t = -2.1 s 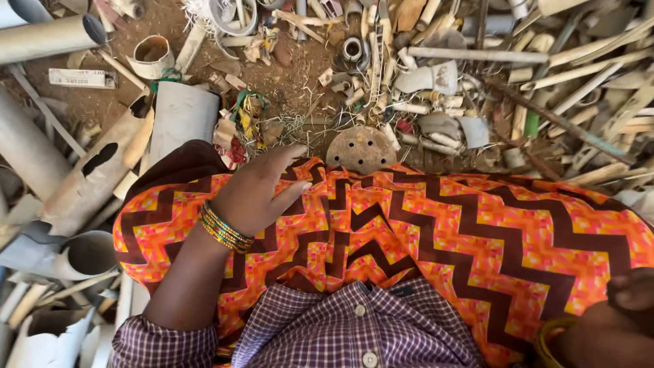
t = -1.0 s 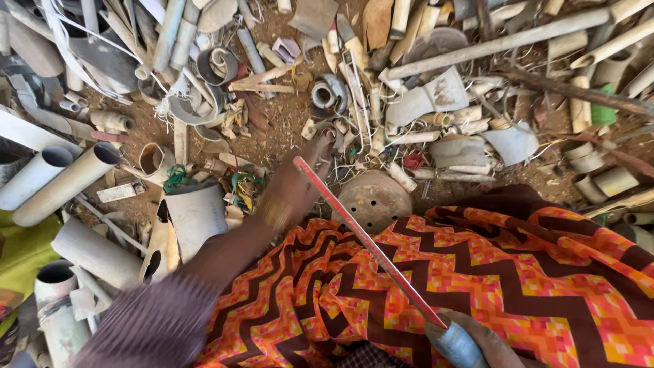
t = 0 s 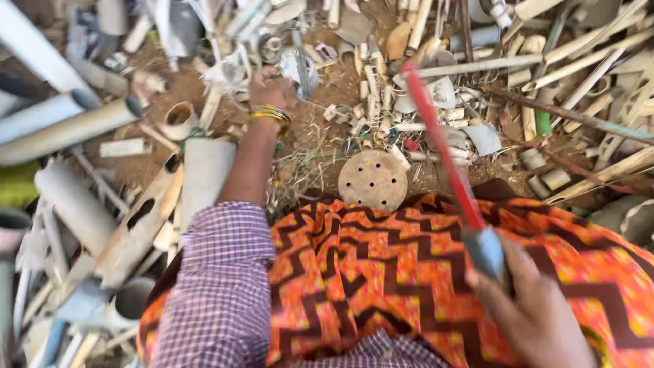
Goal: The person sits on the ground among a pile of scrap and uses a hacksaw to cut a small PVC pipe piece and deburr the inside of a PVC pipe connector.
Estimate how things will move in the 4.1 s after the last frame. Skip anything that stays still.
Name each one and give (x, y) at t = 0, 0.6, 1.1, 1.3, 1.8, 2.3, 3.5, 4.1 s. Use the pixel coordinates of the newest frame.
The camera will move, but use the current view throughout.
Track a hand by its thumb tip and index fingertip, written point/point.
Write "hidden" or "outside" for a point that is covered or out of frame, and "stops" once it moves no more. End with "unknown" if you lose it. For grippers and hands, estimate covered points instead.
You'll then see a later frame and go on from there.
red hacksaw blade with blue handle: (455, 179) (486, 78) (366, 138) (413, 102) (341, 189) (338, 193) (346, 170) (328, 174)
broken grey PVC connector ring: (298, 70) (300, 135) (315, 135) (302, 123) (273, 113) (298, 131) (285, 140) (269, 146)
left hand: (289, 81)/(278, 73) (286, 148)/(283, 141) (287, 138)/(290, 134) (266, 133)/(271, 135) (231, 127)/(234, 118) (270, 131)/(277, 123) (250, 161)/(276, 124) (221, 167)/(266, 122)
right hand: (473, 276)/(489, 241) (432, 200)/(446, 175) (395, 203)/(410, 189) (404, 202)/(422, 193) (388, 248)/(395, 223) (385, 255)/(384, 238) (389, 238)/(392, 206) (380, 258)/(381, 242)

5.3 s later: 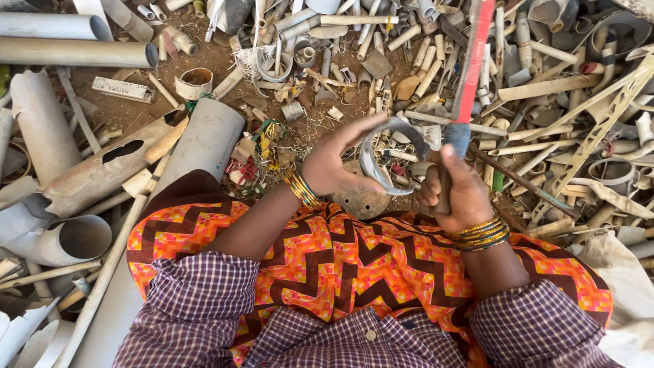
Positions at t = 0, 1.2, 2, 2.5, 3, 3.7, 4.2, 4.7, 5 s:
red hacksaw blade with blue handle: (468, 92) (375, 119) (368, 131) (368, 147) (360, 143) (360, 146) (375, 121) (379, 135) (386, 131)
broken grey PVC connector ring: (394, 155) (306, 71) (316, 76) (320, 77) (322, 78) (322, 83) (321, 73) (315, 71) (311, 69)
left hand: (380, 194)/(384, 112) (295, 88)/(278, 61) (309, 94)/(296, 64) (314, 92)/(299, 64) (317, 95)/(303, 67) (318, 96)/(305, 65) (315, 91)/(298, 61) (312, 89)/(294, 58) (308, 86)/(290, 54)
right hand: (450, 149)/(439, 165) (392, 184)/(406, 150) (389, 186)/(396, 150) (385, 191)/(391, 159) (387, 196)/(397, 172) (380, 197)/(393, 166) (396, 184)/(403, 155) (414, 184)/(419, 153) (420, 184)/(425, 151)

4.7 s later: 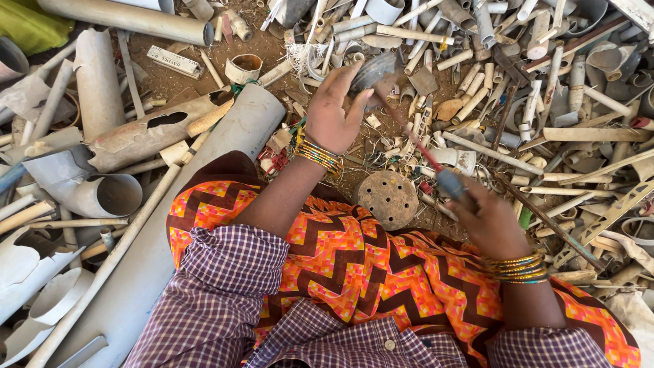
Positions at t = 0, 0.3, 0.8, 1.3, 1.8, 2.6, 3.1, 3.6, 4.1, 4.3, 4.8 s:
red hacksaw blade with blue handle: (421, 148) (430, 145) (416, 150) (429, 129) (435, 133) (436, 139) (434, 148) (434, 154) (432, 160) (419, 161) (434, 140)
broken grey PVC connector ring: (376, 75) (373, 72) (373, 74) (376, 73) (373, 73) (374, 70) (391, 95) (387, 87) (385, 89) (388, 90) (399, 89)
left hand: (369, 92)/(359, 58) (366, 88)/(356, 54) (366, 91)/(356, 58) (367, 89)/(356, 56) (365, 89)/(356, 57) (367, 88)/(358, 58) (387, 105)/(379, 75) (384, 104)/(374, 68) (381, 101)/(371, 68) (381, 100)/(372, 70) (385, 104)/(379, 71)
right hand: (449, 203)/(459, 173) (456, 204)/(467, 172) (452, 204)/(460, 171) (456, 198)/(466, 168) (459, 202)/(472, 168) (468, 206)/(481, 176) (465, 194)/(473, 164) (452, 199)/(458, 178) (453, 203)/(461, 172) (447, 208)/(454, 177) (448, 198)/(458, 166)

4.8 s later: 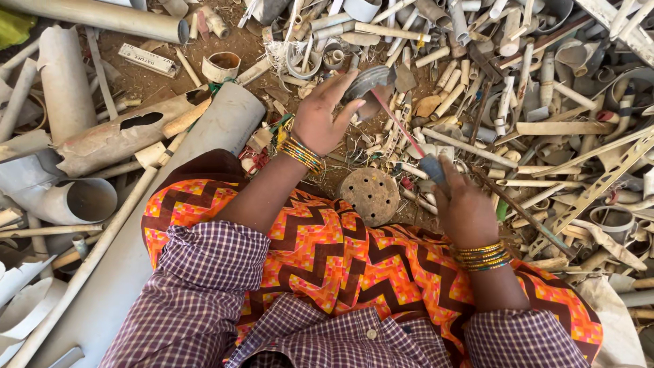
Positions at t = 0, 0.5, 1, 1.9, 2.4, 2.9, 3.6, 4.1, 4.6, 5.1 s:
red hacksaw blade with blue handle: (409, 138) (431, 106) (414, 115) (427, 109) (412, 146) (408, 151) (418, 141) (424, 144) (412, 142) (393, 148)
broken grey PVC connector ring: (372, 88) (367, 72) (381, 89) (347, 70) (351, 75) (352, 80) (351, 75) (352, 73) (355, 83) (341, 71)
left hand: (359, 103)/(352, 70) (363, 103)/(355, 72) (366, 124)/(373, 98) (334, 87)/(319, 57) (340, 90)/(328, 60) (342, 94)/(335, 63) (338, 91)/(329, 58) (340, 92)/(330, 56) (345, 97)/(336, 64) (329, 86)/(316, 57)
right hand: (423, 195)/(432, 163) (433, 184)/(455, 157) (431, 183)/(453, 159) (430, 187)/(451, 158) (427, 195)/(438, 166) (428, 196)/(441, 165) (441, 196)/(452, 167) (450, 198)/(462, 170) (447, 191)/(461, 163) (426, 204)/(438, 177)

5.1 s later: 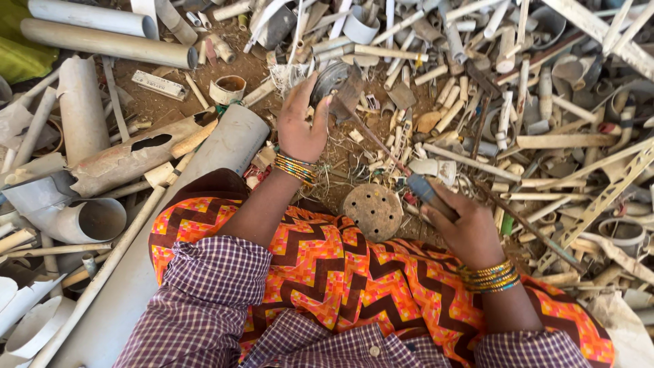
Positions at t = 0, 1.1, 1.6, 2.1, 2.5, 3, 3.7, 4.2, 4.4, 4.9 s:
red hacksaw blade with blue handle: (390, 155) (392, 153) (389, 152) (496, 133) (472, 133) outside outside outside (594, 297) (388, 155)
broken grey PVC connector ring: (337, 85) (323, 79) (322, 88) (382, 130) (419, 172) (582, 174) hidden hidden hidden hidden
left hand: (326, 99)/(312, 73) (323, 87)/(305, 66) (320, 93)/(304, 71) (357, 124)/(357, 125) (397, 166)/(394, 161) (347, 179)/(347, 163) (342, 186)/(336, 174) (312, 182)/(309, 169) (314, 187)/(310, 176) (324, 187)/(322, 178)
right hand: (426, 209)/(436, 181) (419, 200)/(425, 180) (417, 209)/(429, 188) (443, 176)/(447, 174) (441, 192)/(442, 187) (577, 199)/(584, 206) outside outside (629, 256)/(616, 244) (405, 215)/(426, 209)

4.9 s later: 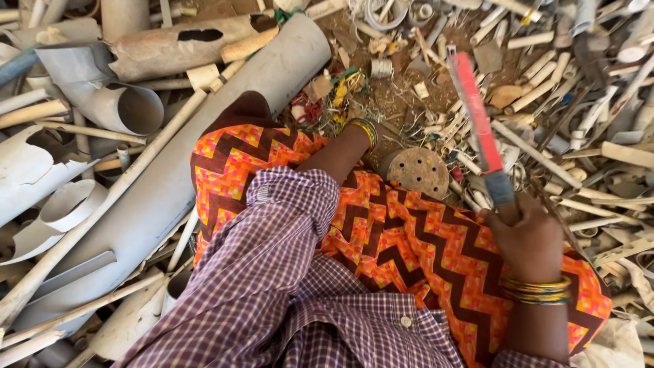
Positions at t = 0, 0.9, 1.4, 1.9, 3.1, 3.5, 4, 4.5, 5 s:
red hacksaw blade with blue handle: (482, 133) (523, 189) (517, 183) (493, 168) (516, 72) (494, 50) (476, 107) (531, 161) (501, 155)
small grey threaded PVC pipe piece: (381, 67) (381, 67) (374, 49) (385, 55) (322, 31) (345, 41) outside outside (447, 36)
left hand: (371, 141)/(370, 130) (376, 56)/(375, 44) (368, 65)/(364, 35) (390, 64)/(374, 56) (344, 56)/(301, 25) (335, 23)/(311, 17) outside outside (463, 3)/(463, 3)
right hand: (478, 208)/(506, 208) (482, 264)/(505, 245) (482, 259)/(508, 238) (476, 264)/(506, 237) (481, 159)/(496, 160) (463, 145)/(481, 150) (463, 204)/(464, 209) (508, 252)/(519, 237) (497, 242)/(519, 224)

